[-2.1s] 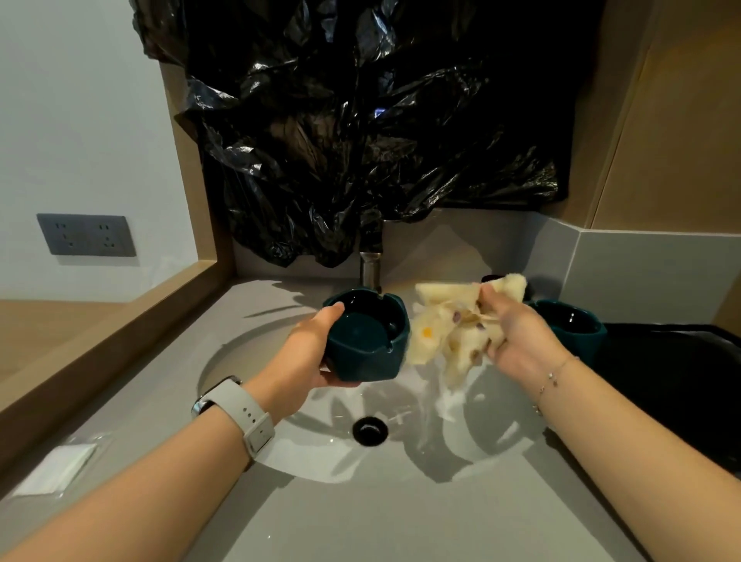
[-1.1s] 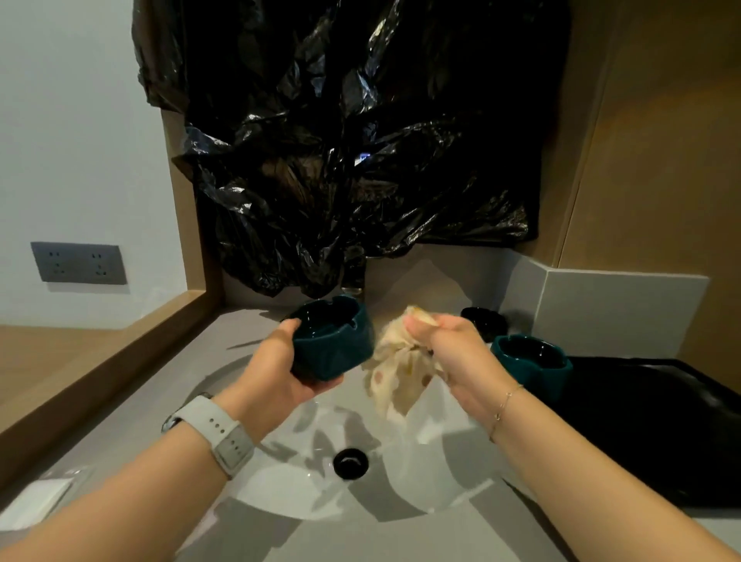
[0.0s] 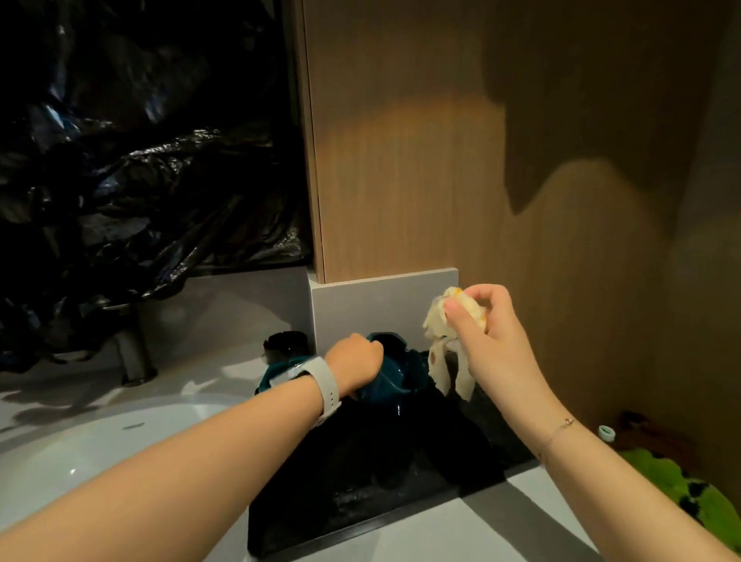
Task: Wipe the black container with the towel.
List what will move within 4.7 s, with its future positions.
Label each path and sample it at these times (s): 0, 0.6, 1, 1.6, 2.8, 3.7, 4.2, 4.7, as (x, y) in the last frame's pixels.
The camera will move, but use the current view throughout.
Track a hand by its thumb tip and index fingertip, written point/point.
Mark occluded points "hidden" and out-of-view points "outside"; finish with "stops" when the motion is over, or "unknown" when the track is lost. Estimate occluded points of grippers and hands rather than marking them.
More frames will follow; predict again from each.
teal faceted container: (391, 371) (372, 390) stops
cream patterned towel: (449, 336) (427, 381) (350, 341) (294, 353) (125, 440) (39, 492) (38, 489) (24, 483)
small black round container: (286, 348) (286, 348) (286, 348) (265, 340) (32, 465) (32, 482) (38, 482) (29, 477)
left hand: (370, 346)/(363, 355) (365, 361)/(343, 355) (265, 327)/(255, 336) (250, 345)/(250, 338) (39, 458)/(33, 439) (22, 457)/(63, 458) (31, 451)/(65, 461) (19, 447)/(55, 451)
right hand: (451, 296)/(458, 293) (428, 346)/(416, 324) (351, 306)/(338, 294) (297, 329)/(287, 309) (127, 384)/(117, 403) (27, 499)/(10, 495) (23, 505)/(11, 500) (8, 495)/outside

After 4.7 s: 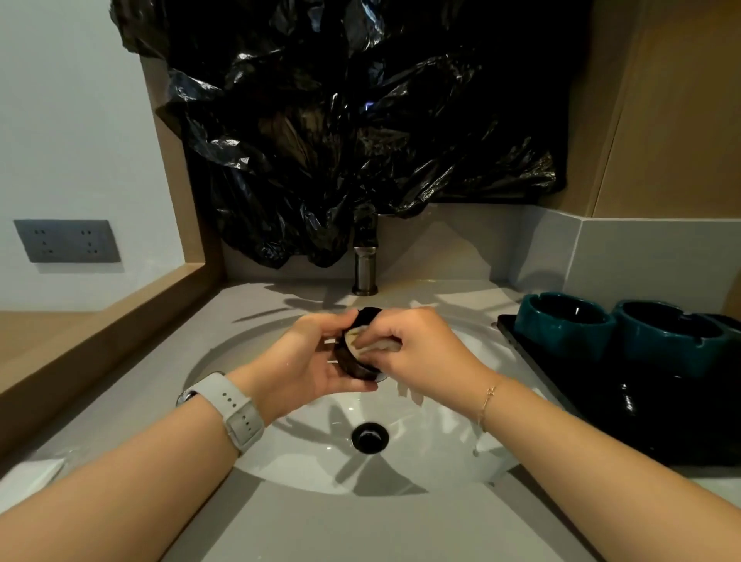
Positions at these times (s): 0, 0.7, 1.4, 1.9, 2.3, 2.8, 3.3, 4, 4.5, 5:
cream patterned towel: (370, 345) (410, 357) (399, 331) (433, 352) (435, 317) (381, 317) (392, 295) (404, 311) (435, 286) (408, 312)
small black round container: (362, 343) (364, 339) (370, 328) (405, 363) (395, 331) (385, 357) (399, 353) (378, 340) (375, 344) (372, 343)
left hand: (359, 316)/(373, 328) (359, 314)/(366, 326) (363, 305)/(376, 317) (403, 378)/(396, 357) (393, 332)/(388, 343) (376, 333)/(393, 337) (384, 320)/(401, 328) (358, 316)/(375, 322) (354, 318)/(367, 324) (361, 312)/(372, 320)
right hand: (362, 351)/(350, 344) (392, 325)/(393, 336) (387, 288)/(397, 297) (406, 346)/(409, 330) (440, 292)/(439, 281) (393, 304)/(366, 299) (403, 293)/(390, 261) (389, 306)/(394, 314) (423, 279)/(424, 285) (389, 304)/(394, 321)

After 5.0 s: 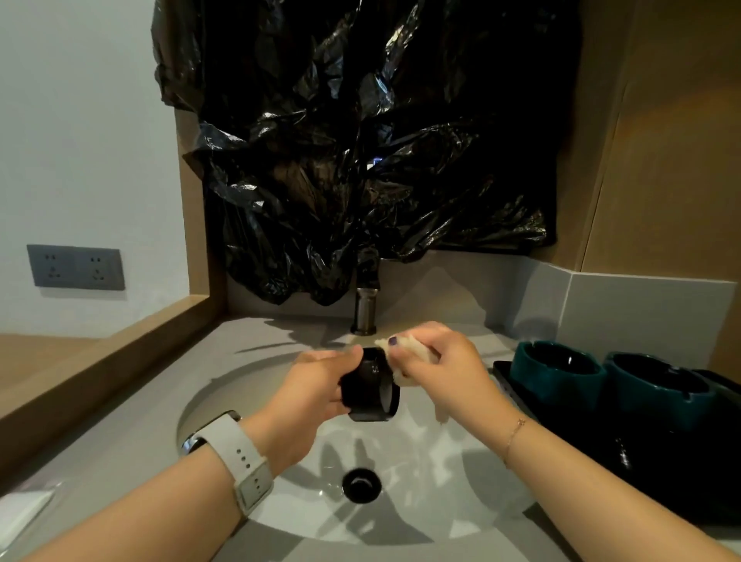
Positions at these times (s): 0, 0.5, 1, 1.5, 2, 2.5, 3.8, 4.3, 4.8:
cream patterned towel: (408, 353) (415, 414) (385, 377) (407, 389) (394, 376) (420, 406) (416, 405) (416, 395) (416, 390)
small black round container: (370, 384) (357, 376) (347, 363) (359, 369) (369, 375) (371, 384) (384, 378) (380, 372) (383, 362)
left hand: (361, 352)/(371, 360) (341, 352)/(352, 357) (336, 341)/(344, 346) (341, 322)/(377, 349) (348, 347)/(374, 365) (374, 354)/(389, 364) (382, 349)/(396, 366) (370, 338)/(393, 361) (367, 329)/(397, 348)
right hand: (389, 345)/(393, 362) (384, 386)/(386, 389) (366, 380)/(373, 378) (397, 341)/(392, 343) (399, 328)/(382, 326) (393, 351)/(374, 353) (383, 354)/(380, 371) (373, 375)/(374, 378) (375, 368)/(376, 370)

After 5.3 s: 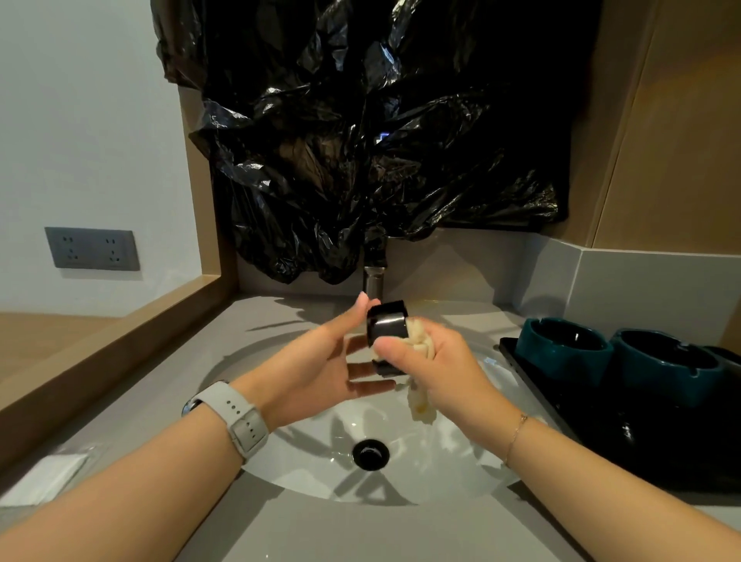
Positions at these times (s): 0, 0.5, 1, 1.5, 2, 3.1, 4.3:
cream patterned towel: (420, 366) (419, 388) (416, 385) (421, 367) (421, 376) (423, 356) (442, 346)
small black round container: (389, 337) (395, 345) (395, 339) (391, 341) (392, 343) (378, 335) (355, 342)
left hand: (377, 306)/(400, 309) (399, 353)/(400, 293) (392, 321)/(399, 305) (378, 312)/(402, 329) (392, 319)/(394, 306) (371, 309)/(383, 319) (365, 348)/(364, 344)
right hand: (379, 339)/(380, 346) (403, 306)/(374, 314) (395, 316)/(380, 333) (384, 337)/(381, 337) (400, 318)/(383, 328) (416, 317)/(403, 312) (431, 333)/(427, 319)

